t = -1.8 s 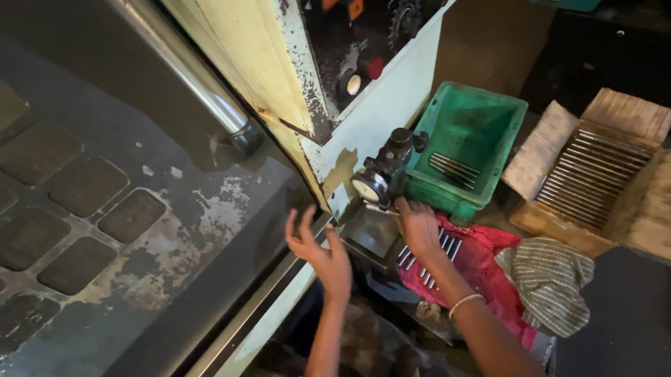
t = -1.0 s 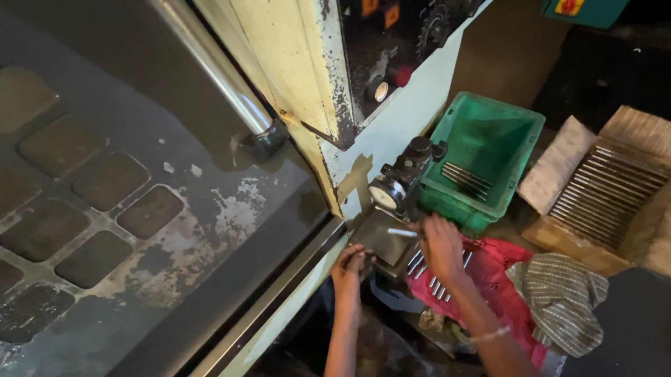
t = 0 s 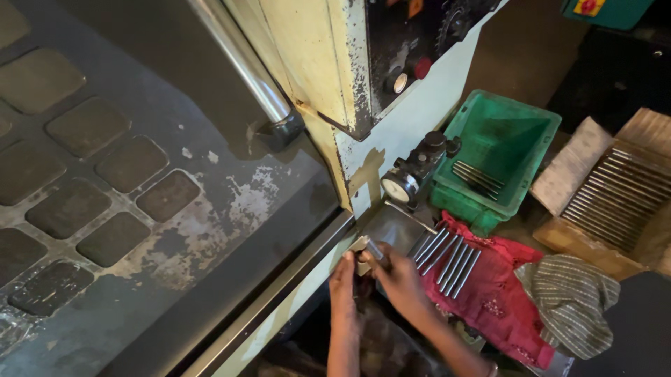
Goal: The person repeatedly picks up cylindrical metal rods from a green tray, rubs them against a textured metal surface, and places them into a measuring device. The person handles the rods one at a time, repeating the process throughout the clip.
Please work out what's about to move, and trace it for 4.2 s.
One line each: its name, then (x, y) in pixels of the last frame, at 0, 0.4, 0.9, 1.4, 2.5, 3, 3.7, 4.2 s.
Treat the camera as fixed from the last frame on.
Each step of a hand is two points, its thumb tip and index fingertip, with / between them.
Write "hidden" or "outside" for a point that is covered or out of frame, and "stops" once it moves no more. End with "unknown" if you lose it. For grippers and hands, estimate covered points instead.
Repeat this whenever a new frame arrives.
cylindrical steel rod: (377, 252) (368, 249) (375, 253) (375, 259) (359, 289) (376, 273) (396, 236) (382, 251)
square slotted metal gauge: (361, 257) (360, 265) (371, 268) (367, 266) (349, 253) (345, 250) (373, 260) (374, 261)
left hand: (343, 256)/(360, 256) (342, 258)/(355, 266) (355, 260)/(369, 272) (353, 260)/(365, 268) (334, 252)/(350, 256) (329, 256)/(335, 241) (358, 258)/(372, 266) (359, 260)/(369, 268)
right hand: (367, 261)/(367, 249) (374, 263)/(371, 254) (373, 276)/(389, 259) (372, 281)/(365, 269) (352, 301)/(355, 278) (368, 282)/(371, 271) (415, 243)/(397, 242) (401, 262)/(395, 249)

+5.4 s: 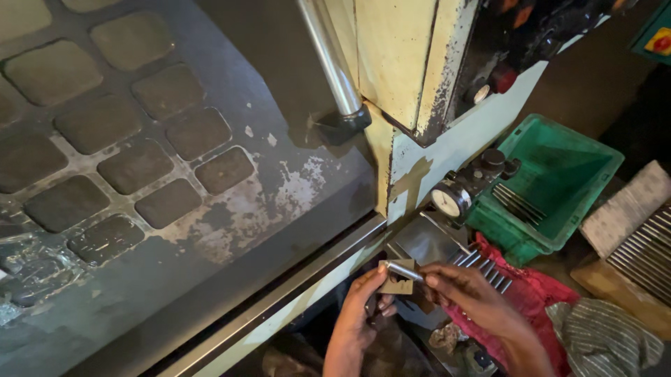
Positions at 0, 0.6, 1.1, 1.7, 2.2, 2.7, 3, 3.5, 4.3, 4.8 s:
cylindrical steel rod: (407, 273) (410, 291) (412, 289) (425, 258) (369, 283) (374, 279) (370, 286) (400, 273) (443, 231) (499, 192)
left hand: (382, 271)/(389, 275) (390, 279)/(397, 284) (388, 276)/(395, 283) (379, 274)/(386, 284) (357, 268)/(377, 268) (361, 268)/(374, 272) (369, 267)/(382, 269) (359, 264)/(376, 261) (374, 270)/(379, 263) (374, 268)/(378, 262)
right hand: (432, 281)/(416, 278) (431, 297)/(424, 313) (408, 309)/(400, 294) (412, 269)/(412, 271) (380, 294)/(381, 277) (386, 294)/(383, 271) (378, 297)/(381, 281) (400, 285)/(407, 279) (455, 240)/(461, 231) (498, 196)/(503, 195)

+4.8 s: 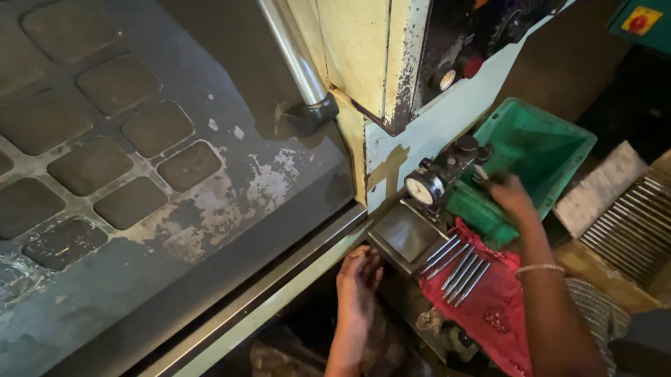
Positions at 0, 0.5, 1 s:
right hand: (482, 179)/(487, 177) (479, 178)/(481, 170) (471, 277)/(478, 279)

